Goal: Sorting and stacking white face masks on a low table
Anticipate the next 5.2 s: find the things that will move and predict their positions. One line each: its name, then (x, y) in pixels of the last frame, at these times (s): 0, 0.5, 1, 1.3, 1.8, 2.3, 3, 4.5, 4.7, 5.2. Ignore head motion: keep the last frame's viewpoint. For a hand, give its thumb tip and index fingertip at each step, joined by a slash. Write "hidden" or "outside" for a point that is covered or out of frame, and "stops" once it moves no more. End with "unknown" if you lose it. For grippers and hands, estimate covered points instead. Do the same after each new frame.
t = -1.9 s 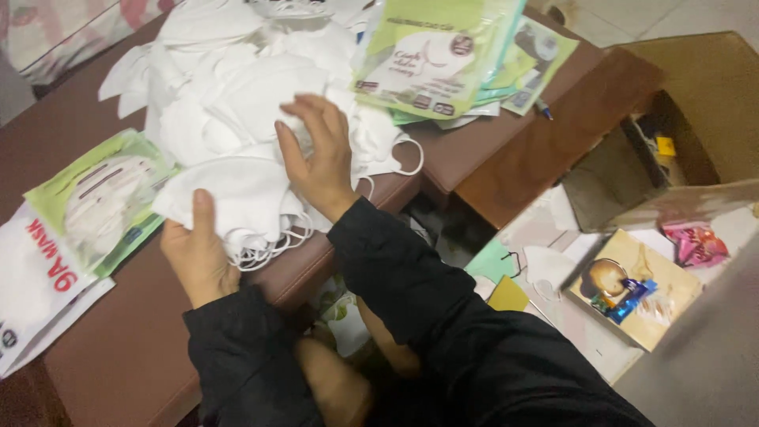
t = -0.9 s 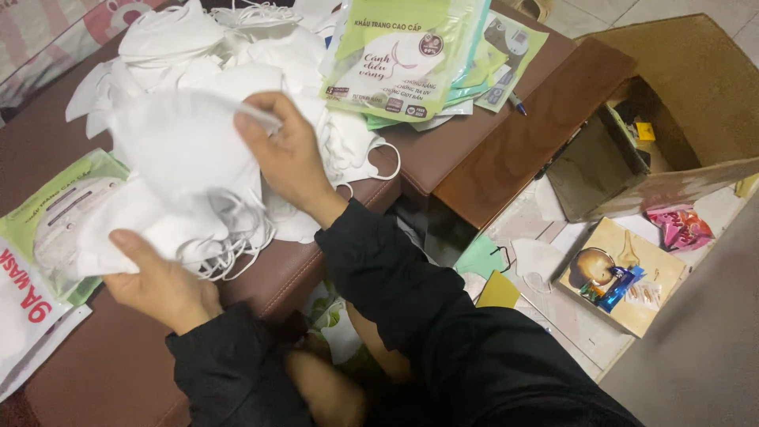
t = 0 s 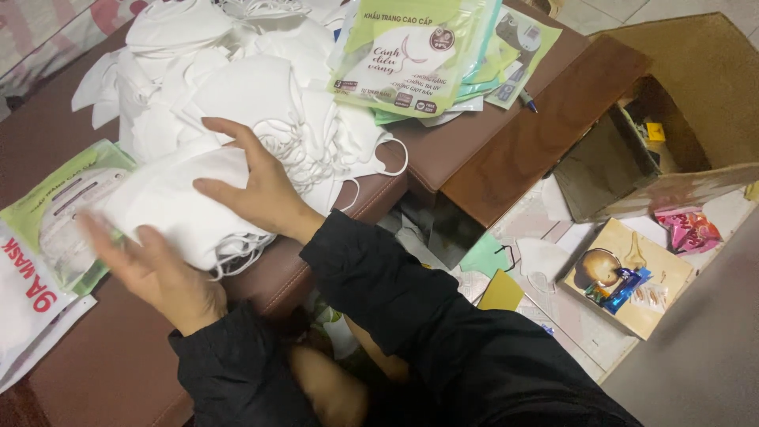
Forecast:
stack of white face masks: (178, 208) (112, 236) (108, 237) (110, 239) (114, 240) (111, 241) (109, 244) (107, 243) (105, 243) (101, 247)
left hand: (142, 225)/(82, 218) (94, 266)/(74, 258) (87, 266)/(67, 262) (89, 268)/(68, 261) (95, 268)/(70, 261) (94, 271)/(69, 264) (93, 273)/(68, 265) (75, 261)/(71, 251) stops
right hand: (200, 184)/(207, 124) (218, 170)/(211, 152) (210, 207)/(199, 143) (218, 199)/(205, 151) (211, 205)/(217, 184) (219, 192)/(221, 200) (217, 212)/(202, 200) (233, 208)/(222, 172) (242, 208)/(227, 163) (235, 197)/(235, 169)

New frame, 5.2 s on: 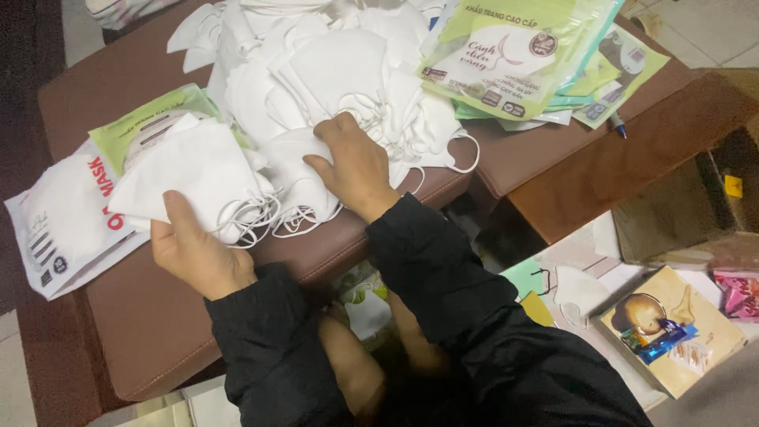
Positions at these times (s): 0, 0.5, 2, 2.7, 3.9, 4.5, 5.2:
stack of white face masks: (192, 180) (197, 179) (196, 183) (188, 183) (177, 192) (179, 192) (183, 185)
white folded face mask: (294, 164) (294, 170) (288, 166) (266, 150) (180, 185) hidden hidden
small bunch of white face masks: (300, 196) (300, 196) (300, 196) (300, 196) (279, 170) (337, 94) (337, 94)
left hand: (168, 187)/(162, 176) (178, 190)/(168, 174) (157, 194)/(166, 191) (208, 196)/(191, 176) (138, 205)/(118, 206) (139, 211)/(142, 199) (150, 199)/(134, 193)
right hand: (313, 161)/(318, 133) (313, 153)/(316, 153) (312, 171)/(305, 129) (298, 142)/(302, 129) (309, 157)/(309, 141) (363, 84)/(373, 44) (312, 200)/(306, 186)

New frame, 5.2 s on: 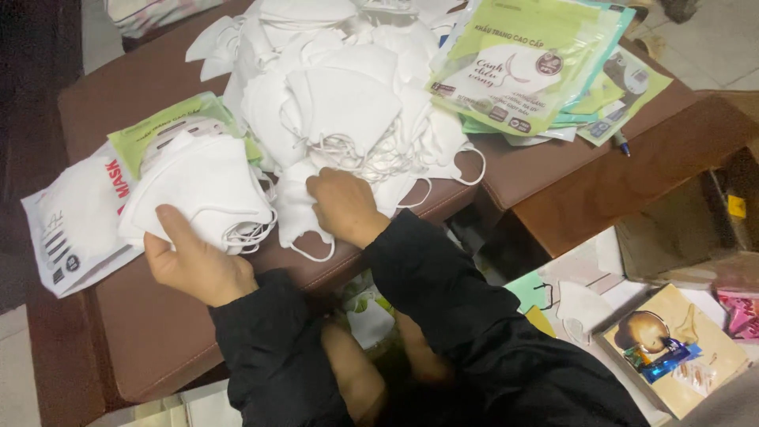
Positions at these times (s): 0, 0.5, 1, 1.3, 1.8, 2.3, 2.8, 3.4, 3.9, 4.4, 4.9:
stack of white face masks: (198, 190) (217, 188) (276, 192) (282, 186) (235, 184) (218, 191) (205, 197) (198, 194) (215, 194) (203, 193) (203, 193)
white face mask with ear loop: (302, 204) (324, 188) (273, 176) (278, 176) (236, 180) hidden hidden hidden hidden hidden hidden
white folded face mask: hidden hidden hidden hidden hidden (300, 184) (290, 191) (281, 160) (218, 188) hidden hidden
left hand: (166, 202)/(151, 196) (186, 198)/(195, 232) (282, 169)/(264, 156) (240, 172)/(258, 161) (218, 208)/(154, 192) (208, 206)/(196, 192) (187, 213)/(179, 196) (175, 202)/(177, 193) (186, 206)/(154, 199) (171, 213)/(156, 202) (172, 214)/(159, 202)
right hand: (320, 208)/(314, 194) (334, 175)/(331, 156) (296, 183)/(294, 129) (297, 181)/(301, 127) (296, 174)/(295, 136) (315, 196)/(313, 153) (316, 171)/(311, 167) (333, 135)/(333, 129) (294, 175)/(285, 152) (304, 180)/(297, 163) (309, 174)/(310, 172)

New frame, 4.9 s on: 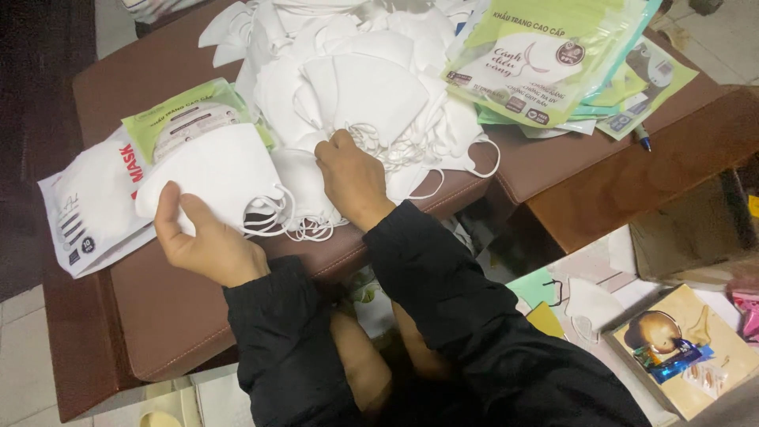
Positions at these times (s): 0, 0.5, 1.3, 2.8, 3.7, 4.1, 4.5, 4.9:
stack of white face masks: (216, 178) (214, 178) (200, 183) (196, 184) (206, 180) (204, 180) (206, 183) (209, 189)
white folded face mask: (301, 184) (303, 184) (301, 135) (198, 180) hidden hidden hidden hidden
white folded face mask: hidden hidden (307, 194) (291, 145) (208, 177) hidden hidden hidden
white folded face mask: hidden hidden hidden hidden (295, 182) (293, 177) (289, 137) (281, 142)
left hand: (186, 198)/(173, 186) (184, 198)/(171, 187) (171, 208)/(158, 197) (178, 204)/(167, 191) (180, 199)/(158, 198) (178, 211)/(122, 208) (178, 198)/(168, 187) (175, 185)/(184, 178)
right hand: (321, 162)/(321, 160) (325, 176)/(323, 155) (347, 119)/(344, 111) (338, 124)/(342, 115) (316, 183)/(305, 139) (311, 155)/(312, 152) (341, 124)/(340, 115) (332, 124)/(330, 119)

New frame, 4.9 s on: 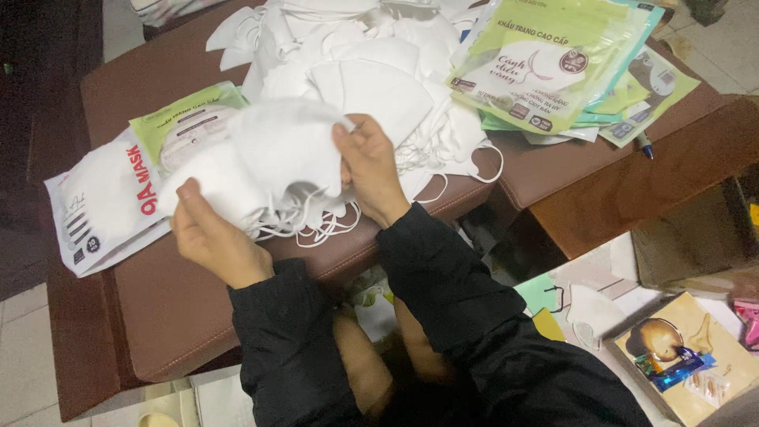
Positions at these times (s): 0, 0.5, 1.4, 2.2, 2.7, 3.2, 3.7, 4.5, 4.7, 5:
stack of white face masks: (216, 190) (223, 186) (213, 188) (282, 176) (305, 173) (307, 169) (297, 170) (297, 174) (301, 172) (293, 167)
small bunch of white face masks: (374, 93) (374, 93) (374, 93) (359, 88) (362, 84) (359, 82) (363, 78) (321, 164) hidden hidden
white folded face mask: (288, 145) (223, 181) hidden hidden hidden hidden hidden hidden hidden hidden
left hand: (183, 185)/(191, 179) (190, 190)/(177, 183) (178, 192)/(162, 186) (247, 173)/(245, 164) (283, 164)/(283, 160) (281, 164)/(284, 163) (257, 170)/(253, 166) (261, 164)/(242, 155) (268, 173)/(202, 164) (280, 172)/(271, 155)
right hand: (338, 127)/(336, 122) (313, 179)/(315, 149) (313, 208)/(312, 190) (392, 81)/(398, 57) (374, 86)/(392, 54) (380, 83)/(385, 62) (383, 63)/(381, 41) (313, 143)/(320, 95) (307, 144)/(309, 108) (327, 110)/(323, 86)

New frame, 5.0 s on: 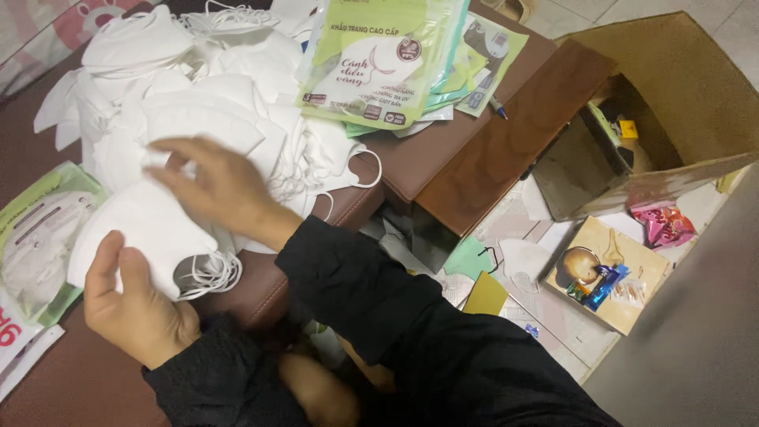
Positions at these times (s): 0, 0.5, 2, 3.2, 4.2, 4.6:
stack of white face masks: (148, 240) (151, 241) (151, 258) (162, 251) (86, 274) (85, 275)
white folded face mask: (204, 128) (191, 138) (153, 248) (160, 245) hidden hidden
left hand: (133, 251)/(115, 236) (133, 251)/(124, 237) (84, 267)/(108, 237) (73, 255)/(79, 238) (70, 301)/(45, 289) (71, 312)/(49, 300)
right hand: (151, 173)/(148, 145) (209, 153)/(219, 93) (156, 210)/(150, 199) (159, 190)/(163, 188) (179, 178)/(173, 163) (206, 223)/(186, 200)

